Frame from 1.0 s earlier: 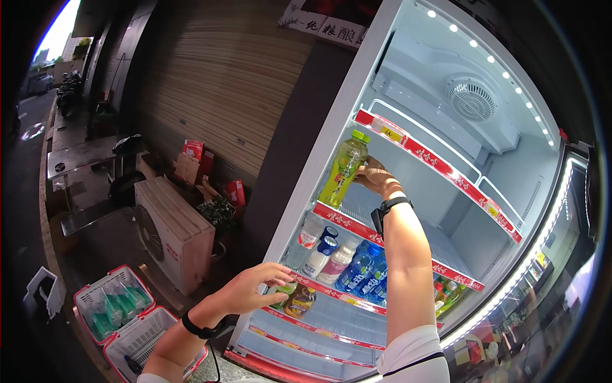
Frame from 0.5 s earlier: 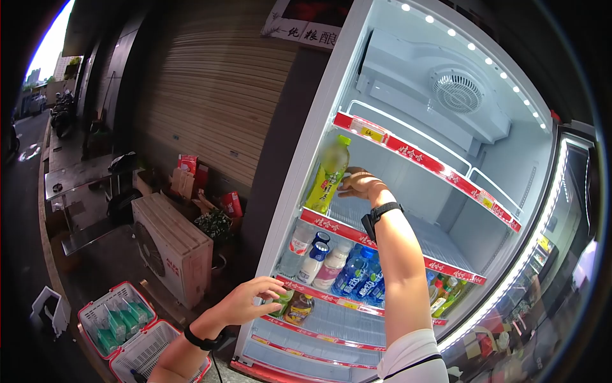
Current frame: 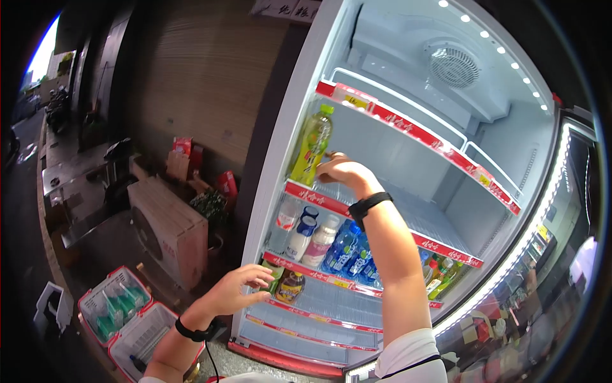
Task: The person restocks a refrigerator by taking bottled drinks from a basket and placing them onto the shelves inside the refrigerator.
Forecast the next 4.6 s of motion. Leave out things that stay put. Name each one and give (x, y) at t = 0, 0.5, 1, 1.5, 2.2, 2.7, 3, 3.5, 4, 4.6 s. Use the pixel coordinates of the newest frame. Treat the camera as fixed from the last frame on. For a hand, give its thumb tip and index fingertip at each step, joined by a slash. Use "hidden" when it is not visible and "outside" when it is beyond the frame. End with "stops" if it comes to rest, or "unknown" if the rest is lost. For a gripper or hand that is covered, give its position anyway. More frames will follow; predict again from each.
Pepsi bottle with blue cap: hidden (149, 374) (149, 374) (149, 374) (141, 361) (227, 300) (326, 258) (357, 159) (339, 154) (340, 154)
left hand: (268, 297)/(273, 278) (113, 328)/(108, 320) outside (138, 382)/(132, 379) (136, 382)/(129, 378) (238, 331)/(226, 309) (323, 300)/(315, 260) (309, 213)/(303, 176) (307, 213)/(304, 180) (305, 220)/(301, 183)
right hand: (321, 172)/(321, 162) (314, 314)/(302, 300) (214, 369)/(208, 363) (146, 374)/(154, 371) (148, 367)/(143, 355) (229, 320)/(232, 293) (316, 287)/(328, 257) (347, 173)/(364, 155) (336, 160)/(344, 148) (329, 171)/(340, 159)

